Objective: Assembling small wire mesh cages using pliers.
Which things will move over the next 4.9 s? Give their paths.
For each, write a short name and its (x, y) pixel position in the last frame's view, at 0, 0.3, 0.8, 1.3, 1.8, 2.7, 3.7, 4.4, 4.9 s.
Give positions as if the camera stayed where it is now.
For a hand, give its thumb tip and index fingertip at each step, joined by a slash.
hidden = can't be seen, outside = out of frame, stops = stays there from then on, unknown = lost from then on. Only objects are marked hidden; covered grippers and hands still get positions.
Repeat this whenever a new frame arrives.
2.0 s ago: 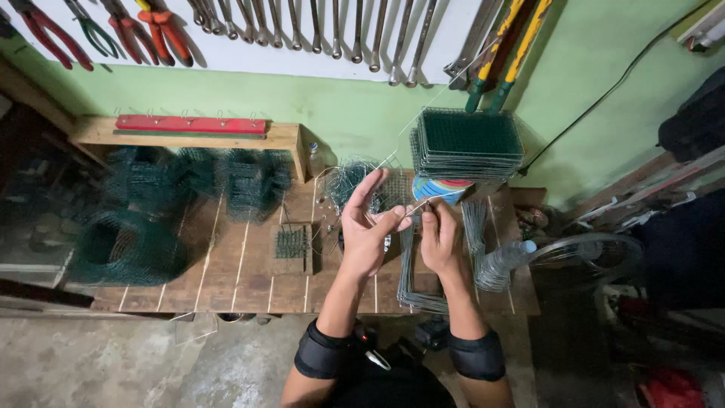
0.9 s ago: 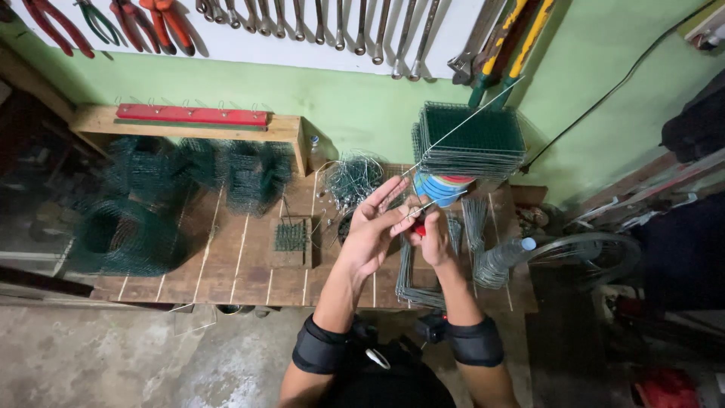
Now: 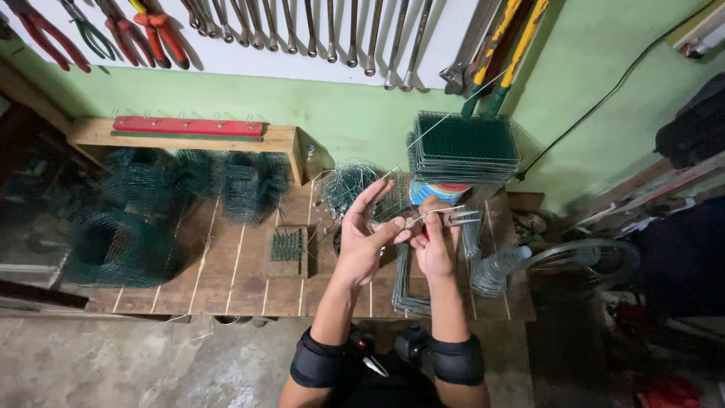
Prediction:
red-handled needle-nose pliers: (449, 220) (439, 219) (432, 210) (427, 182) (421, 184) (410, 182) (399, 191) (398, 194) (384, 201)
bent wire frame with mesh piece: (399, 189) (394, 192) (382, 201) (380, 193) (374, 171) (363, 170) (357, 180) (351, 178) (340, 169)
left hand: (399, 222)/(385, 181) (393, 219)/(363, 173) (367, 203)/(362, 192) (357, 197)/(352, 187) (356, 185)/(359, 175) (354, 194)/(350, 179) (346, 196)/(341, 183) (346, 198)/(343, 197) (330, 190)/(327, 190)
right hand: (431, 215)/(429, 211) (427, 212)/(421, 207) (416, 206)/(410, 211) (409, 176)/(404, 172) (404, 179)/(401, 173) (397, 172)/(392, 170) (387, 178)/(382, 177) (390, 176)/(382, 184) (362, 195)/(372, 176)

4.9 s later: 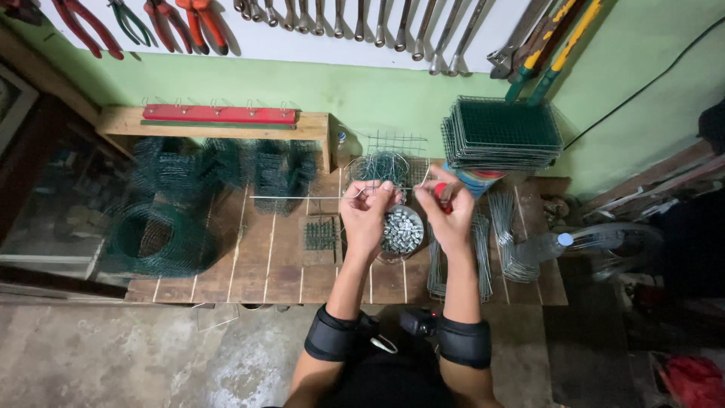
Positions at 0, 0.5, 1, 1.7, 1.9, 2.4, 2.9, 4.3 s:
red-handled needle-nose pliers: (443, 197) (439, 204) (434, 198) (440, 201) (441, 204) (461, 175) (426, 202) (413, 199)
bent wire frame with mesh piece: (397, 164) (397, 164) (391, 164) (389, 167) (392, 169) (406, 170) (380, 168) (375, 161)
left hand: (386, 186)/(382, 186) (384, 187)/(380, 186) (379, 185)/(377, 187) (383, 188)/(379, 192) (386, 189)/(381, 192) (390, 194)/(383, 189) (387, 191)/(374, 167) (379, 193)/(374, 178)
right hand: (420, 191)/(430, 172) (411, 198)/(415, 185) (407, 195)/(410, 185) (418, 193)/(416, 190) (419, 196)/(415, 192) (438, 164)/(439, 150) (406, 184)/(408, 181) (391, 196)/(395, 191)

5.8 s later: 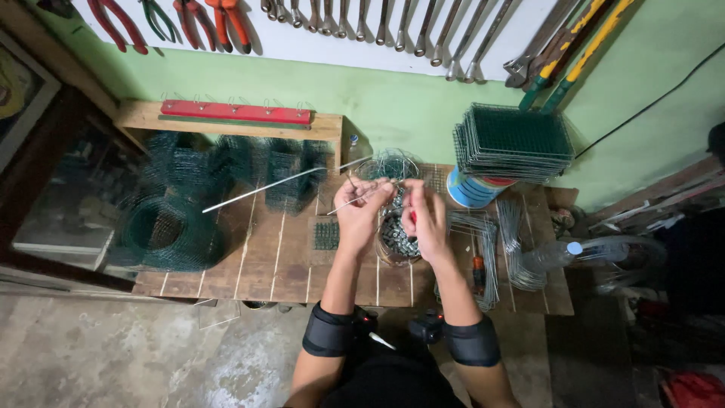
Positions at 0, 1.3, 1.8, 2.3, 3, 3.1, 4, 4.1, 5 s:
red-handled needle-nose pliers: (410, 206) (400, 209) (414, 198) (426, 198) (412, 198) (412, 200) (469, 182) (469, 179) (445, 198)
bent wire frame with mesh piece: (383, 168) (385, 171) (381, 163) (393, 166) (383, 165) (384, 165) (406, 185) (412, 185) (399, 155)
left hand: (386, 187)/(380, 183) (390, 192)/(385, 184) (388, 190)/(380, 170) (398, 196)/(398, 180) (395, 196)/(388, 183) (396, 195)/(390, 183) (401, 207)/(396, 181) (400, 218)/(397, 185) (401, 198)/(385, 177)
right hand: (418, 190)/(402, 188) (405, 195)/(400, 220) (403, 196)/(413, 186) (409, 199)/(422, 180) (409, 200)/(405, 198) (410, 201)/(403, 197) (453, 172)/(450, 176) (451, 170)/(446, 170) (439, 181)/(426, 185)

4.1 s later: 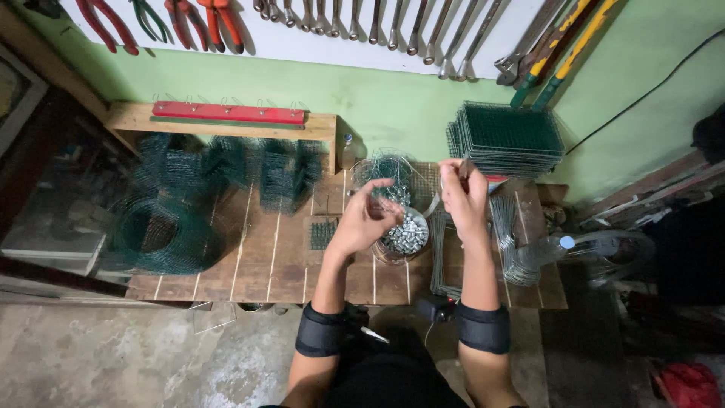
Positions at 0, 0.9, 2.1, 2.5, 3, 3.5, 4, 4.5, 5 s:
red-handled needle-nose pliers: (463, 177) (440, 196) (428, 203) (431, 209) (435, 209) (409, 198) (406, 194) (404, 194) (422, 193)
bent wire frame with mesh piece: (408, 184) (395, 154) (375, 159) (378, 160) (386, 169) (376, 160) (378, 161) (383, 167) (380, 161)
left hand: (397, 216)/(392, 183) (397, 196)/(380, 175) (394, 190)/(392, 177) (398, 193)/(395, 178) (409, 196)/(407, 184) (392, 188)/(389, 175) (396, 189)/(392, 180) (393, 191)/(394, 182) (400, 195)/(396, 179)
right hand: (446, 168)/(441, 168) (435, 179)/(422, 184) (404, 197)/(403, 192) (407, 197)/(410, 194) (419, 194)/(420, 195) (414, 204)/(410, 195) (408, 196)/(392, 203) (410, 193)/(395, 213) (409, 194)/(419, 183)

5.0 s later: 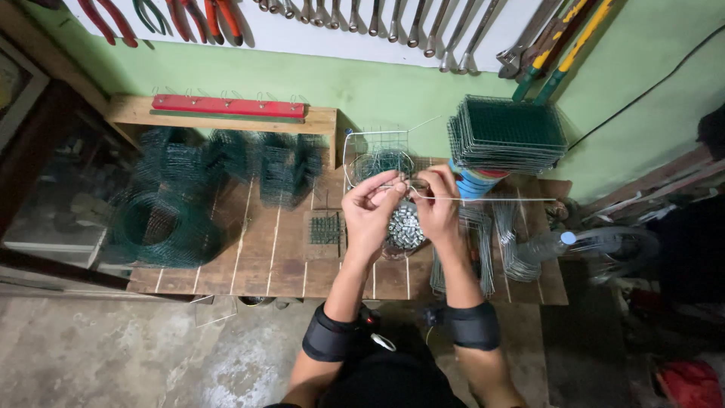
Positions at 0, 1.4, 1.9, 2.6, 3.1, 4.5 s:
red-handled needle-nose pliers: (421, 187) (412, 193) (413, 195) (414, 203) (437, 203) (408, 200)
bent wire frame with mesh piece: (378, 154) (375, 156) (380, 158) (382, 152) (378, 154) (402, 156)
left hand: (399, 189)/(395, 173) (394, 189)/(390, 174) (401, 192)/(398, 177) (399, 188)/(387, 167) (401, 190)/(384, 163) (396, 197)/(395, 168)
right hand: (408, 187)/(418, 176) (406, 194)/(414, 197) (415, 198)/(415, 192) (405, 198)/(410, 197) (423, 190)/(413, 184) (409, 202)/(405, 201)

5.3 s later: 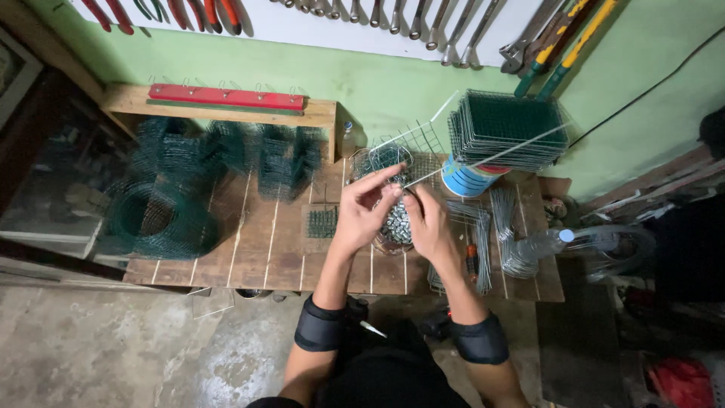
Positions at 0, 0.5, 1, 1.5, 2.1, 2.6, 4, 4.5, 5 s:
red-handled needle-nose pliers: (408, 194) (420, 195) (416, 200) (415, 198) (417, 197) (459, 192) (436, 208) (430, 205) (414, 193)
bent wire frame with mesh piece: (408, 154) (417, 160) (413, 157) (414, 157) (411, 150) (411, 156) (402, 154) (387, 158) (391, 155)
right hand: (406, 194)/(404, 189) (408, 200)/(416, 186) (410, 197)/(417, 199) (412, 198)/(416, 199) (413, 198)/(415, 189) (453, 176)/(443, 176) (431, 189)/(424, 209) (414, 197)/(408, 203) (415, 194)/(408, 200)

